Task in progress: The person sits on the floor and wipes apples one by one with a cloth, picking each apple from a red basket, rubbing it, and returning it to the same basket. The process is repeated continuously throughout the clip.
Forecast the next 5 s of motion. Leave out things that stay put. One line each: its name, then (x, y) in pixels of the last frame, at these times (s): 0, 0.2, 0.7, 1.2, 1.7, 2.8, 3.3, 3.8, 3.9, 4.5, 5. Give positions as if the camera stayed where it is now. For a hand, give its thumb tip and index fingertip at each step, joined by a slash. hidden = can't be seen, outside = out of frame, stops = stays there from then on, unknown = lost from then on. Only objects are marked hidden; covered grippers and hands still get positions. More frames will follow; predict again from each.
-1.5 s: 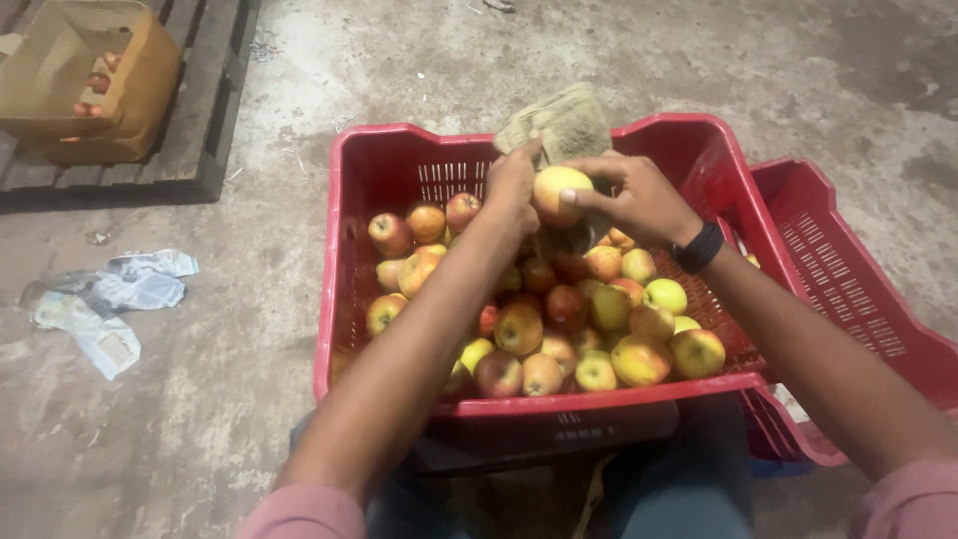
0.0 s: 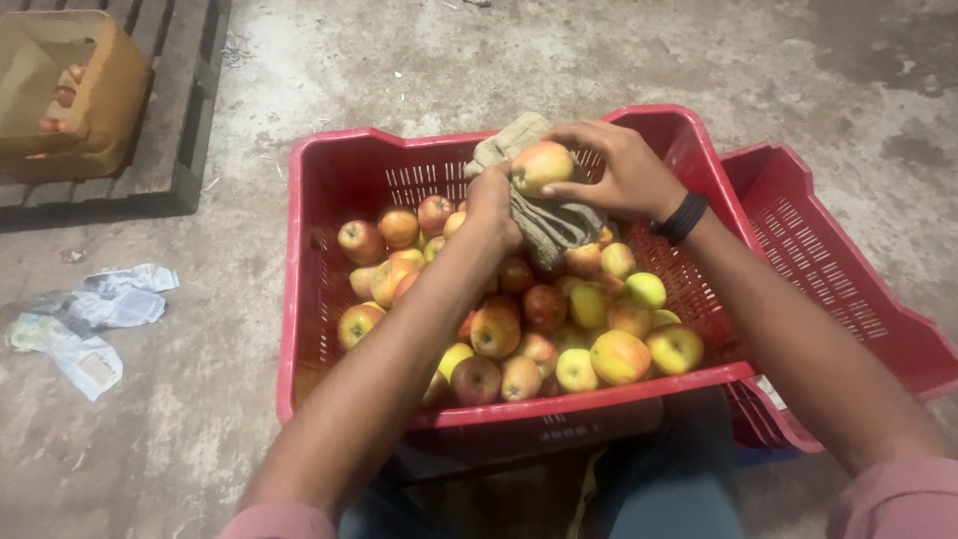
red and yellow apple: (542, 168) (551, 187) (551, 190) (544, 183) (552, 194) (574, 154) (567, 195) (578, 164) (582, 153) (555, 173) (549, 160)
beige wiping cloth: (542, 201) (550, 208) (557, 217) (549, 213) (551, 218) (574, 202) (550, 190) (557, 198) (556, 199) (521, 156) (516, 145)
left hand: (518, 157)/(545, 152) (519, 160)/(535, 161) (530, 168)/(552, 162) (519, 158)/(538, 160) (525, 165)/(549, 167) (546, 162)/(569, 168) (534, 167)/(548, 165) (534, 162)/(542, 165) (537, 166)/(546, 162) (501, 141)/(511, 144) (495, 126)/(527, 119)
right hand: (552, 190)/(548, 141) (550, 172)/(554, 159) (544, 181)/(549, 154) (547, 183)/(550, 165) (555, 184)/(561, 170) (579, 186)/(561, 117) (585, 223)/(528, 174) (553, 192)/(585, 132) (555, 177)/(594, 121) (563, 191)/(555, 137) (564, 183)/(567, 125)

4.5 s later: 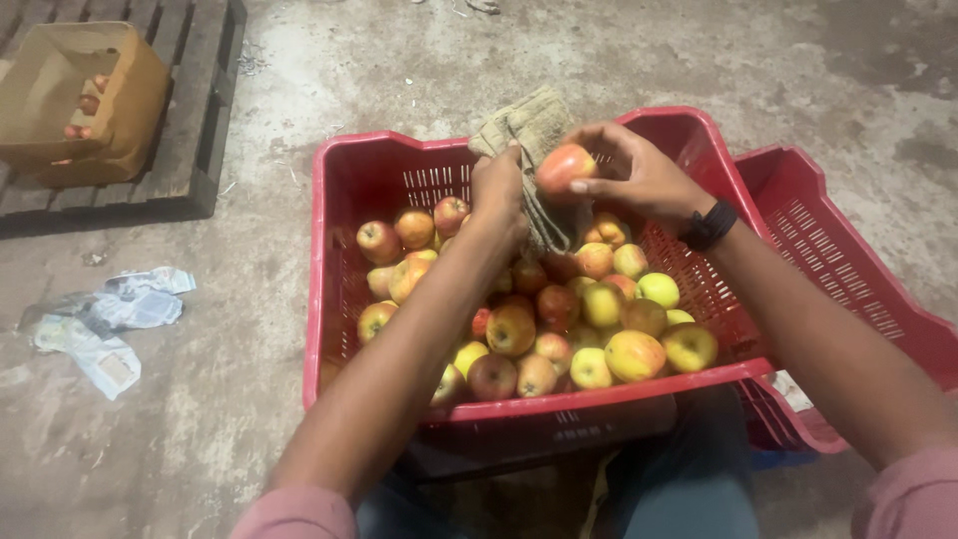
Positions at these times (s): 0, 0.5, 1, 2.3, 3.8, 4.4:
red and yellow apple: (566, 172) (561, 160) (574, 133) (587, 181) (575, 169) (566, 194)
beige wiping cloth: (531, 157) (526, 146) (540, 173) (582, 221) (567, 203) (553, 182)
left hand: (512, 143)/(521, 146) (506, 128)/(537, 122) (520, 149)/(541, 150) (560, 187)/(576, 187) (548, 169)/(567, 172) (540, 162)/(559, 162)
right hand: (574, 190)/(566, 137) (576, 182)/(578, 125) (568, 169)/(584, 105) (583, 205)/(571, 145) (587, 194)/(575, 126) (576, 219)/(544, 158)

